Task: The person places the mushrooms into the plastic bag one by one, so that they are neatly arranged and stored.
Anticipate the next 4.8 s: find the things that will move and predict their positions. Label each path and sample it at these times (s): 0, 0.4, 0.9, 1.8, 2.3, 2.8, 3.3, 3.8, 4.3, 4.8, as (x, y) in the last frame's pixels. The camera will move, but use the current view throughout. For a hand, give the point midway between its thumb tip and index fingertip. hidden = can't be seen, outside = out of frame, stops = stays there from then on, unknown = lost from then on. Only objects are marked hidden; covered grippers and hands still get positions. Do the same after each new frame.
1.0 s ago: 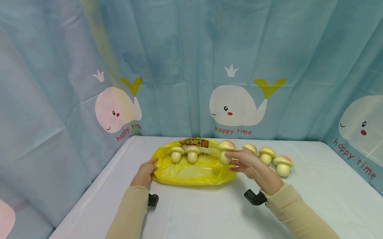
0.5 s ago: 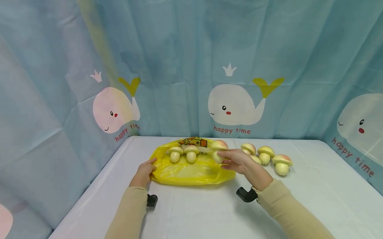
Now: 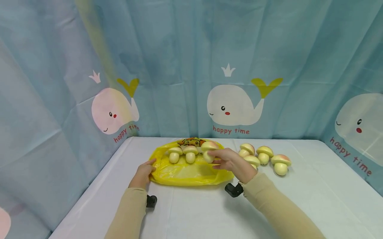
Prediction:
right hand: (206, 154) (204, 156) (204, 157) (203, 157) (205, 156) (216, 154) (233, 154) (248, 153) (254, 158) (252, 160)

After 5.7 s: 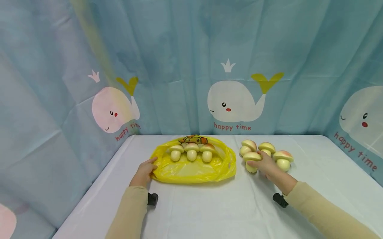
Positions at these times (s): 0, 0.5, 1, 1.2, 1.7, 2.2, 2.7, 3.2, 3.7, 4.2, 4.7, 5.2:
cream toy mushroom with pale cap: (252, 162) (251, 162) (247, 158) (245, 156) (233, 154) (218, 153) (205, 156) (190, 158) (175, 161) (169, 168) stops
right hand: (251, 157) (249, 159) (248, 155) (245, 152) (233, 150) (217, 150) (202, 154) (187, 156) (173, 159) (168, 167) stops

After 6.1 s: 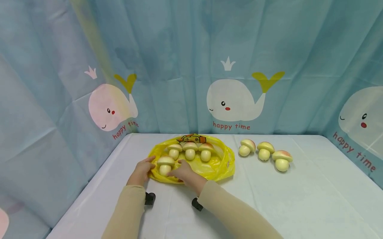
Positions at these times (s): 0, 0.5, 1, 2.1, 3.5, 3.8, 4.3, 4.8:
right hand: (169, 169) (184, 166) (202, 161) (242, 156) (280, 145) (282, 146) (280, 151) (279, 152)

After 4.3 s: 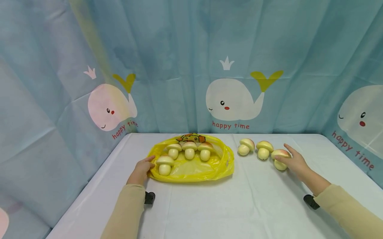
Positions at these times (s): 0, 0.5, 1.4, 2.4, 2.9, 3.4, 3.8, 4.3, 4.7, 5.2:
cream toy mushroom with pink-tinged cap: (281, 159) (281, 160) (282, 161) (271, 155) (263, 150) (258, 149) (252, 150) (241, 150) (233, 152) (222, 153)
right hand: (279, 150) (278, 151) (280, 154) (271, 151) (263, 146) (256, 147) (247, 147) (238, 147) (231, 149) (220, 150)

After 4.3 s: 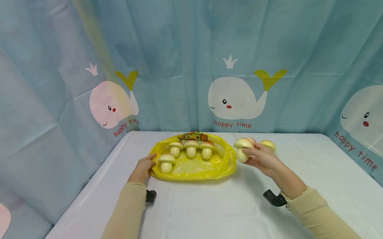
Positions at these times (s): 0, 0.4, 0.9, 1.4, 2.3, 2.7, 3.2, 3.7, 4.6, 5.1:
cream toy mushroom with pink-tinged cap: (244, 149) (236, 151) (225, 152) (214, 153) (192, 161) (188, 165) (187, 164) stops
right hand: (240, 146) (233, 148) (223, 149) (212, 152) (190, 159) (186, 161) (185, 160) (186, 165) stops

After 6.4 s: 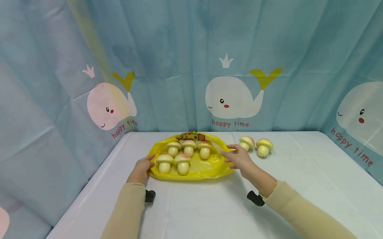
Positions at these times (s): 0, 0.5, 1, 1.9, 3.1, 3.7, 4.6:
right hand: (221, 150) (239, 147) (259, 146) (267, 144) (266, 146) (264, 146) (259, 150)

